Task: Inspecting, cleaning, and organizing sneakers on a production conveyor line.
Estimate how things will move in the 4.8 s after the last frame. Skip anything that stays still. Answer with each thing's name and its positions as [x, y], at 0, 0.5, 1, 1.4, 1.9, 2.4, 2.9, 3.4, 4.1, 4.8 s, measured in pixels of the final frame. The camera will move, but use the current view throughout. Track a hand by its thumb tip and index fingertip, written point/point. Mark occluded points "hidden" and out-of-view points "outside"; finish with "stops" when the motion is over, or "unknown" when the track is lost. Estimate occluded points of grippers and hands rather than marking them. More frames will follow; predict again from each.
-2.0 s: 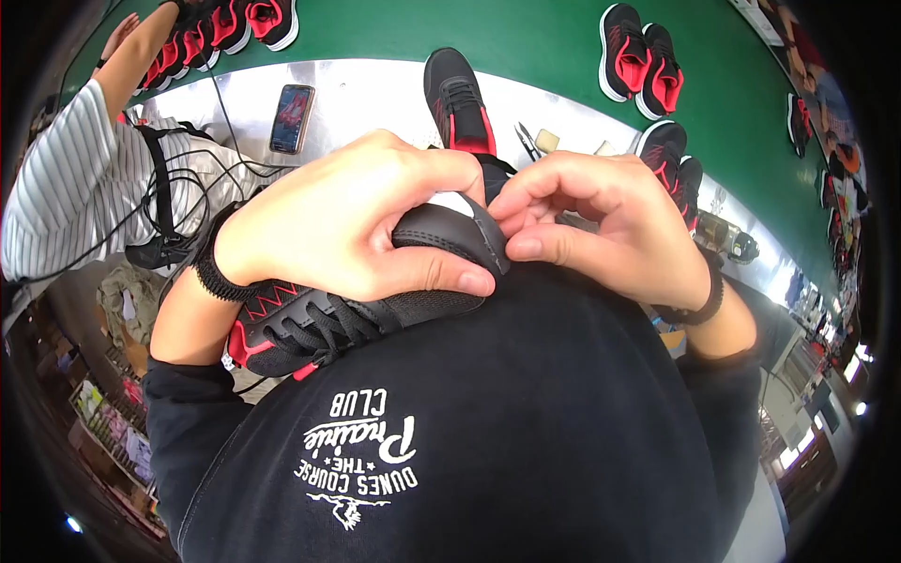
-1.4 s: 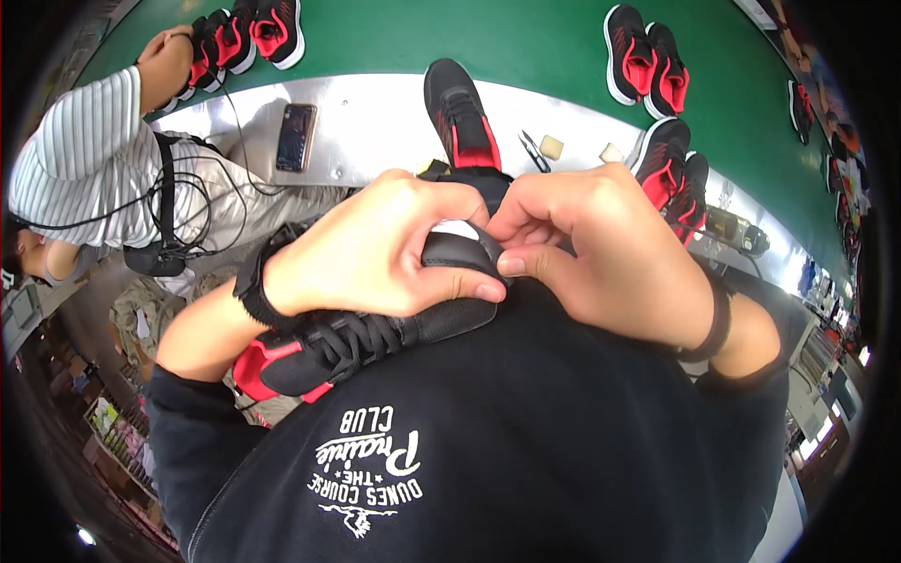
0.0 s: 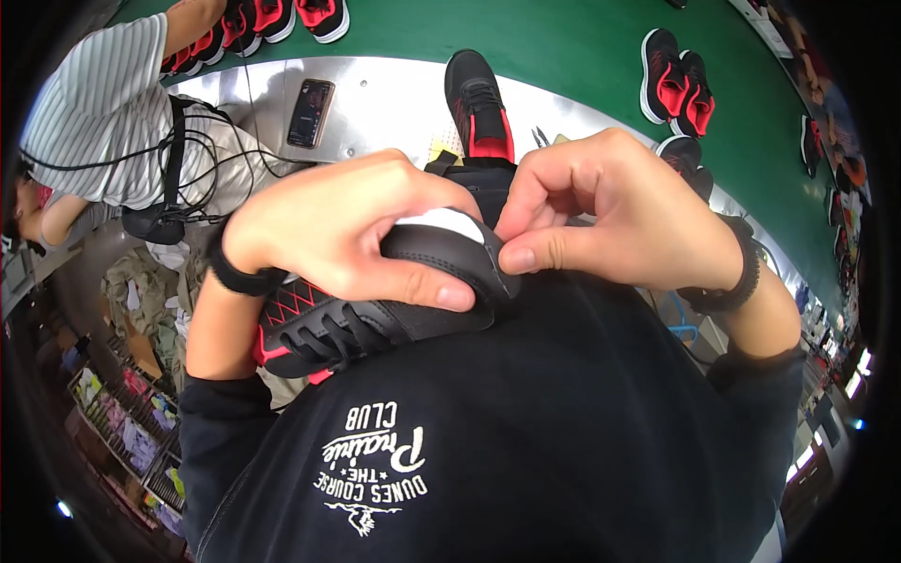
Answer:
black and red sneaker: [383, 303] [384, 314] [363, 319] [396, 244] [390, 242] [398, 262] [384, 299] [432, 290] [452, 252] [457, 262]
left hand: [444, 313]/[470, 239] [501, 291]/[474, 245] [500, 265]/[472, 219] [502, 192]/[465, 163] [489, 179]/[465, 157] [487, 220]/[458, 180] [498, 288]/[477, 218] [521, 293]/[518, 225] [518, 256]/[512, 205] [522, 256]/[507, 214]
right hand: [515, 266]/[513, 241] [520, 260]/[516, 242] [530, 236]/[507, 196] [545, 171]/[522, 139] [526, 155]/[499, 126] [519, 179]/[505, 159] [522, 235]/[496, 209] [564, 251]/[558, 226] [554, 232]/[548, 188] [554, 235]/[562, 215]

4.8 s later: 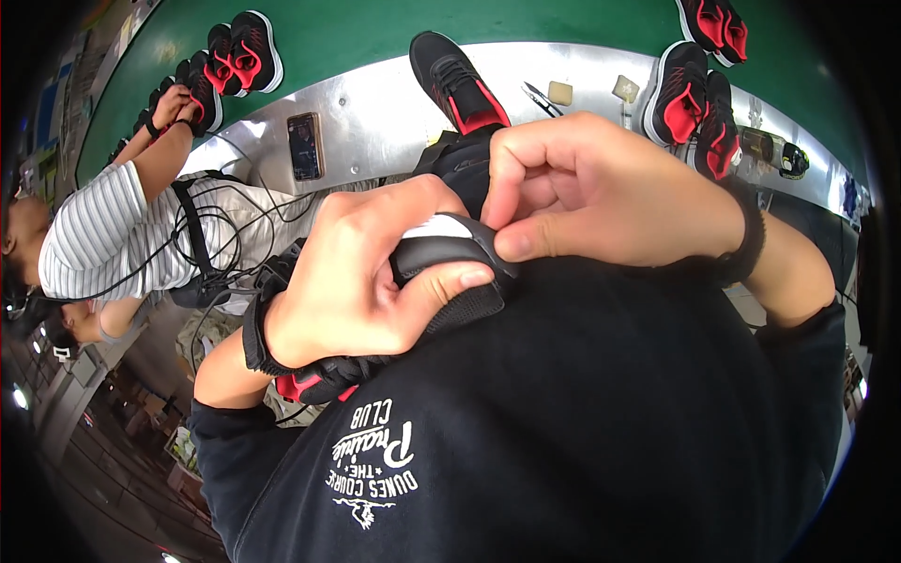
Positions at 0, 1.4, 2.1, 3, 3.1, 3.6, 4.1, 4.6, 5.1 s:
black and red sneaker: [408, 303] [423, 284] [291, 201] [451, 82] [454, 86] [448, 82] outside hidden hidden
black and red sneaker: [456, 84] [456, 84] [456, 81] [516, 82] [513, 84] [497, 59] outside outside outside
black and red sneaker: [701, 20] [701, 20] [701, 20] [701, 20] [701, 20] [701, 20] outside outside [769, 18]
black and red sneaker: [729, 31] [729, 31] [729, 31] [729, 31] [729, 31] [729, 31] [749, 43] [750, 48] [755, 56]
left hand: [481, 272]/[454, 232] [489, 278]/[461, 223] [277, 110]/[278, 111] [481, 111]/[492, 84] [483, 136]/[512, 118] [485, 86]/[490, 81] outside outside [462, 129]/[453, 125]
right hand: [510, 241]/[512, 216] [540, 255]/[504, 218] [509, 121]/[500, 110] [551, 100]/[542, 60] [542, 98]/[534, 60] [684, 0]/outside [730, 58]/[745, 60] [738, 76]/[750, 80] [728, 58]/[730, 62]

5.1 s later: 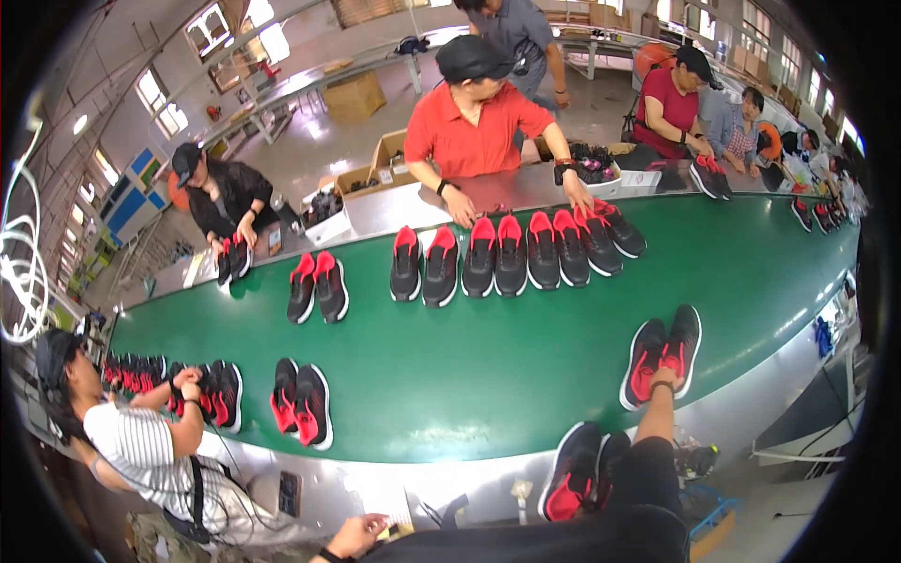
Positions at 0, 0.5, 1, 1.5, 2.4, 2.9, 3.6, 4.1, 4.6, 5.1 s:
black and red sneaker: [643, 363] [627, 336] [386, 483] [385, 497] [342, 466] [316, 461] [315, 480] [379, 479] [390, 486] [372, 465]
black and red sneaker: [681, 348] [642, 320] [415, 458] [424, 488] [409, 477] [392, 476] [393, 488] [411, 482] [428, 488] [416, 465]
left hand: [385, 526]/[383, 520] [379, 534]/[377, 524] [404, 523]/[379, 488] [369, 517]/[359, 494] [320, 497]/[337, 487] [309, 518]/[279, 481] [313, 531]/[272, 513] [382, 513]/[359, 482] [369, 492]/[369, 474] [336, 470]/[365, 466]
right hand: [654, 375]/[658, 375] [636, 329]/[647, 333] [410, 516]/[419, 512] [434, 513]/[448, 487] [405, 513]/[401, 488] [405, 530]/[419, 495] [404, 532]/[410, 522] [421, 514]/[427, 483] [436, 487]/[447, 469] [435, 467]/[410, 462]

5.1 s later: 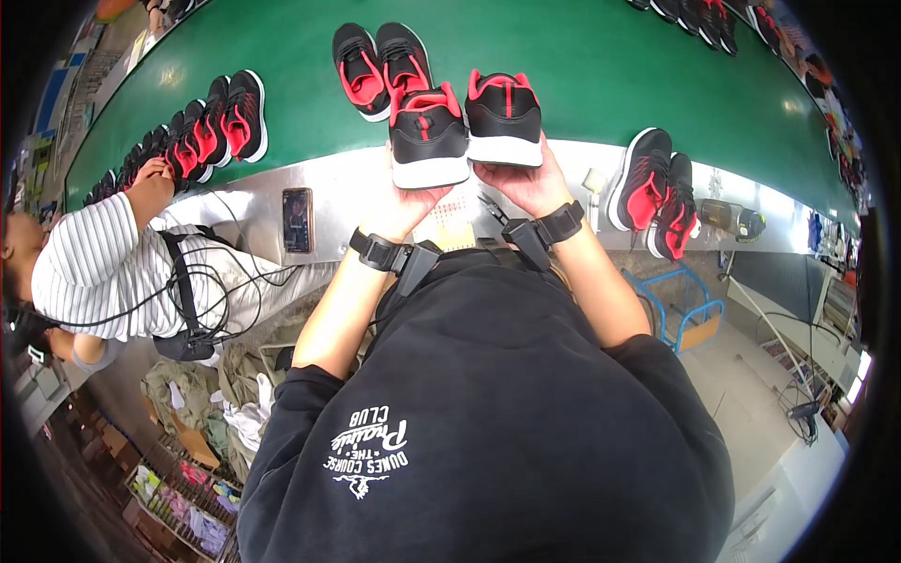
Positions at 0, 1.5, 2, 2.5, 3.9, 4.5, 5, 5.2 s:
black and red sneaker: [428, 134] [494, 51] outside outside outside hidden hidden hidden
black and red sneaker: [503, 121] [530, 8] outside outside outside hidden hidden hidden
black and red sneaker: [360, 70] [360, 70] [397, 43] [386, 37] [322, 95] [378, 164] [357, 169] [358, 157]
black and red sneaker: [404, 61] [404, 61] [404, 61] outside [513, 30] [426, 150] [424, 151] [407, 140]
left hand: [389, 136]/[429, 128] [387, 99]/[383, 96] [412, 107]/[381, 91] [389, 118]/[396, 100] [388, 192]/[316, 149] [399, 189]/[369, 164] [347, 170]/[367, 157] [339, 153]/[369, 135]
right hand: [537, 120]/[498, 115] [518, 13]/[535, 14] [498, 39]/[505, 23] [493, 88]/[479, 79] [511, 165]/[558, 105] [463, 174]/[488, 133] [491, 127]/[459, 133] [476, 111]/[433, 116]

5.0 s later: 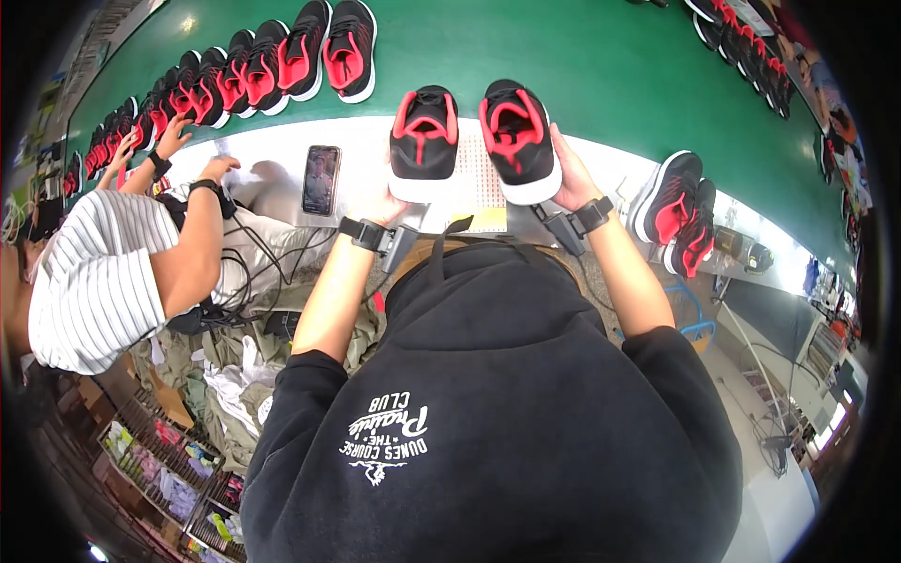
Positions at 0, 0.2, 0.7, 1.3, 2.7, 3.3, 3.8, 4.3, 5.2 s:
black and red sneaker: [424, 141] [437, 122] [398, 100] [426, 58] outside stops
black and red sneaker: [518, 141] [512, 116] [509, 108] [431, 105] outside stops
black and red sneaker: [304, 49] [304, 49] [304, 49] [304, 49] [354, 50] [356, 46] [364, 39] [382, 45] [339, 6]
black and red sneaker: [349, 49] [349, 49] [349, 49] [349, 49] [375, 25] [383, 25] [397, 23] [420, 24] outside
left hand: [396, 139]/[417, 130] [399, 120]/[433, 108] [350, 120]/[380, 76] [362, 75]/[394, 74] [403, 91]/[383, 80] [409, 87]/[387, 75] [419, 80]/[396, 66] [378, 88]/[363, 65] [323, 100]/[337, 50]
right hand: [553, 125]/[517, 124] [549, 108]/[503, 102] [539, 150]/[593, 73] [449, 74]/[452, 60] [415, 84]/[437, 43] [429, 85]/[445, 45] [438, 86]/[461, 51] [460, 89]/[481, 61] [502, 40]/[486, 13]

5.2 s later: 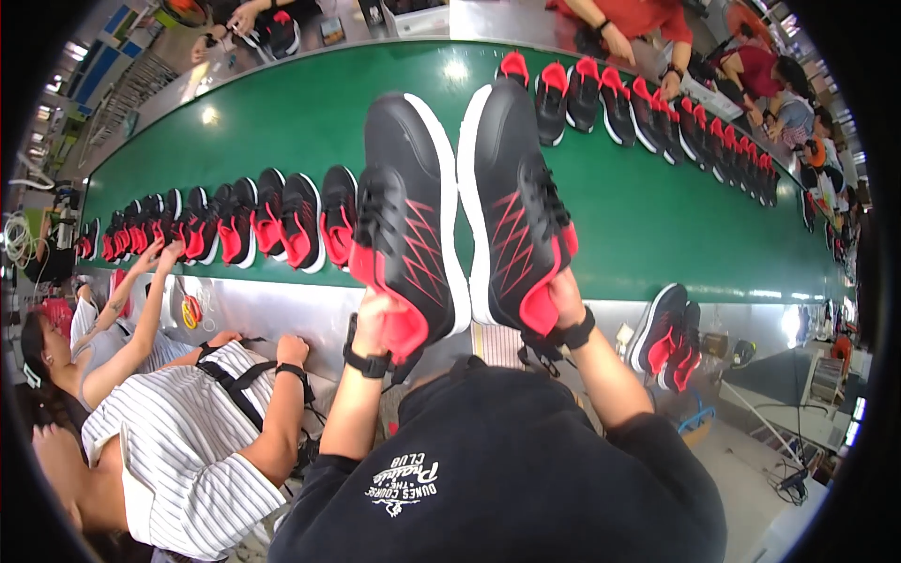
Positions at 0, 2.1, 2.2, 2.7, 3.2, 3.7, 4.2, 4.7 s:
black and red sneaker: [410, 225] [438, 362] [437, 362] [425, 375] [439, 366] [442, 367] [463, 353] [452, 325]
black and red sneaker: [514, 208] hidden hidden [514, 324] [501, 311] [501, 317] [533, 299] [511, 293]
left hand: [396, 307]/[399, 253] [411, 358]/[411, 337] [411, 360]/[410, 339] [397, 372]/[415, 351] [416, 361]/[443, 342] [416, 362]/[443, 345] [425, 339]/[462, 311] [414, 330]/[450, 307]

